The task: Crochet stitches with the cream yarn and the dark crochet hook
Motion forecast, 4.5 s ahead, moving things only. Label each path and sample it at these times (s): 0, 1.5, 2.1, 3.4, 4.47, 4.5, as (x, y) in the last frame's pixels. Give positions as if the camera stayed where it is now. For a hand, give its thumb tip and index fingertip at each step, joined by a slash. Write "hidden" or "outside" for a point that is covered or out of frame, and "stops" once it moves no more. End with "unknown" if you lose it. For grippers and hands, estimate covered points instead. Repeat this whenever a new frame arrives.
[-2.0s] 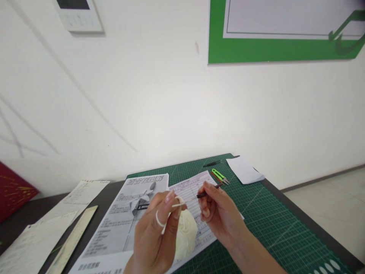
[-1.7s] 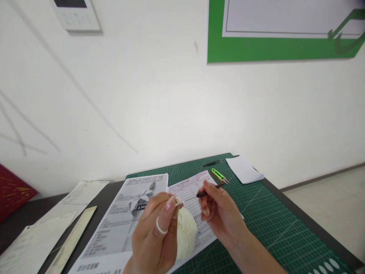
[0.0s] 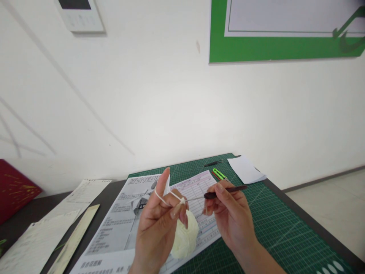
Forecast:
dark crochet hook: (216, 195) (209, 197) stops
cream yarn with crochet stitches: (182, 201) (185, 201) (188, 200) (189, 202) stops
left hand: (175, 203)/(166, 171) (180, 206)/(173, 167) (182, 204)/(173, 171) (182, 204)/(174, 168) (186, 209)/(175, 169) (186, 209)/(175, 170)
right hand: (217, 185)/(212, 193) (210, 195)/(205, 193) (210, 191)/(205, 189) (209, 193)/(205, 193) stops

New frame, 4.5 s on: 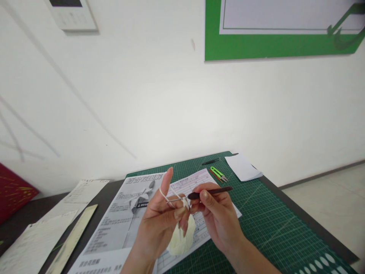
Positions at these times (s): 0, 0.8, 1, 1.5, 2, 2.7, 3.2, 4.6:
dark crochet hook: (202, 194) (209, 216) (206, 208) (209, 200) (207, 202) (201, 195) (208, 196) (203, 215)
cream yarn with crochet stitches: (186, 202) (182, 205) (179, 207) (172, 212) (168, 217) (185, 208) (184, 212) (177, 236)
left hand: (181, 208)/(170, 169) (180, 209)/(181, 171) (175, 210)/(179, 170) (166, 215)/(176, 170) (159, 219)/(176, 174) (184, 213)/(181, 173) (182, 217)/(177, 176) (170, 245)/(191, 195)
right hand: (202, 191)/(199, 191) (195, 214)/(191, 205) (199, 210)/(198, 204) (210, 202)/(206, 199) (213, 203)/(209, 202) (203, 191)/(197, 194) (209, 191)/(203, 194) (216, 207)/(205, 216)

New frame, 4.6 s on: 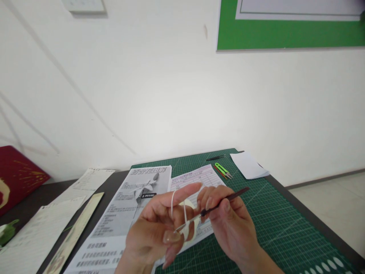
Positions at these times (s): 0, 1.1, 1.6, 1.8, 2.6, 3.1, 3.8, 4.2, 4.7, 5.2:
dark crochet hook: (212, 209) (225, 211) (224, 211) (225, 211) (237, 231) (204, 235) (201, 223) (208, 221) (237, 220) (232, 208)
cream yarn with crochet stitches: (185, 228) (185, 230) (185, 231) (185, 232) (183, 229) (191, 224) (190, 205) (190, 205) (185, 206) (185, 212)
left hand: (178, 236)/(199, 187) (178, 236)/(200, 189) (177, 236)/(200, 189) (176, 237)/(200, 189) (176, 231)/(196, 184) (183, 232)/(196, 185) (187, 210)/(182, 172) (186, 211)/(186, 174) (180, 209)/(187, 176) (179, 214)/(190, 183)
right hand: (226, 201)/(214, 210) (238, 208)/(224, 218) (238, 206)/(223, 216) (240, 209)/(224, 219) (234, 244)/(215, 237) outside/(197, 250) (201, 250)/(196, 236) (213, 251)/(203, 228) (232, 223)/(218, 217) (237, 208)/(224, 210)

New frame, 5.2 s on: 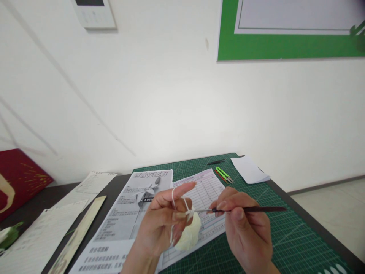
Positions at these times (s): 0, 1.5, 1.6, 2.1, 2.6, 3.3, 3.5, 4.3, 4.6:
dark crochet hook: (234, 210) (224, 228) (204, 219) (217, 230) (227, 229) (228, 222) (230, 223) (230, 217) (234, 225)
cream yarn with crochet stitches: (189, 214) (191, 198) (191, 201) (185, 212) (182, 210) (182, 215) (182, 216) (182, 215) (184, 209)
left hand: (183, 216)/(193, 185) (188, 199)/(174, 168) (187, 201)/(181, 168) (176, 213)/(190, 176) (175, 212)/(191, 175) (174, 214)/(193, 179) (173, 215)/(192, 179) (174, 214)/(193, 180) (179, 211)/(187, 175)
right hand: (238, 210)/(226, 212) (212, 222)/(205, 212) (208, 236)/(200, 226) (212, 239)/(204, 235) (222, 234)/(213, 227) (230, 229)/(217, 223) (229, 232)/(217, 226) (228, 220)/(219, 218) (224, 228)/(215, 222)

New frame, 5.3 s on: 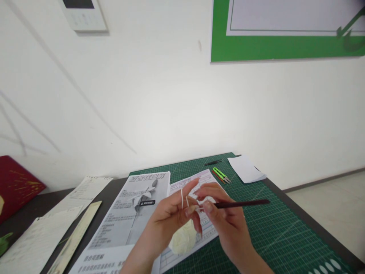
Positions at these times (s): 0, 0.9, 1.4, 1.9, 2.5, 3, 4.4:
dark crochet hook: (227, 205) (215, 196) (220, 199) (220, 198) (233, 233) (227, 215) (236, 191)
cream yarn with crochet stitches: (191, 209) (190, 207) (190, 211) (192, 213) (194, 209) (191, 205) (212, 203)
left hand: (194, 207)/(199, 180) (188, 204)/(184, 170) (190, 214)/(188, 174) (188, 209)/(188, 173) (190, 209)/(186, 174) (183, 207)/(177, 175) (151, 181)/(148, 194)
right hand: (206, 205)/(199, 201) (199, 200)/(199, 203) (199, 206)/(199, 211) (204, 203)/(201, 211) (207, 219)/(195, 220) (205, 210)/(210, 212) (227, 202)/(223, 202)

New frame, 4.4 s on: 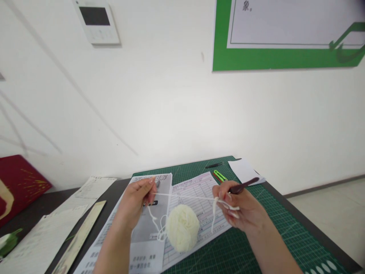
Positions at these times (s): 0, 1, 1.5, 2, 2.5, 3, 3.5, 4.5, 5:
dark crochet hook: (237, 189) (220, 190) (220, 198) (222, 192) (217, 190) (214, 186) (215, 182) (222, 192) (226, 196)
cream yarn with crochet stitches: (214, 200) (200, 212) (202, 225) (199, 209) (196, 206) (194, 197) (192, 198) (194, 193) (195, 193)
left hand: (158, 179)/(155, 192) (146, 185)/(155, 184) (192, 200)/(194, 215) (196, 208)/(199, 179) (197, 205)/(195, 175) (193, 192)/(186, 168) (191, 197)/(183, 168) (190, 195)/(169, 167) (188, 198)/(176, 172)
right hand: (228, 198)/(225, 198) (211, 204)/(206, 208) (213, 224)/(205, 224) (210, 211)/(204, 209) (199, 200)/(196, 199) (195, 192)/(192, 191) (200, 190)/(200, 188) (203, 195)/(200, 194) (201, 199)/(201, 196)

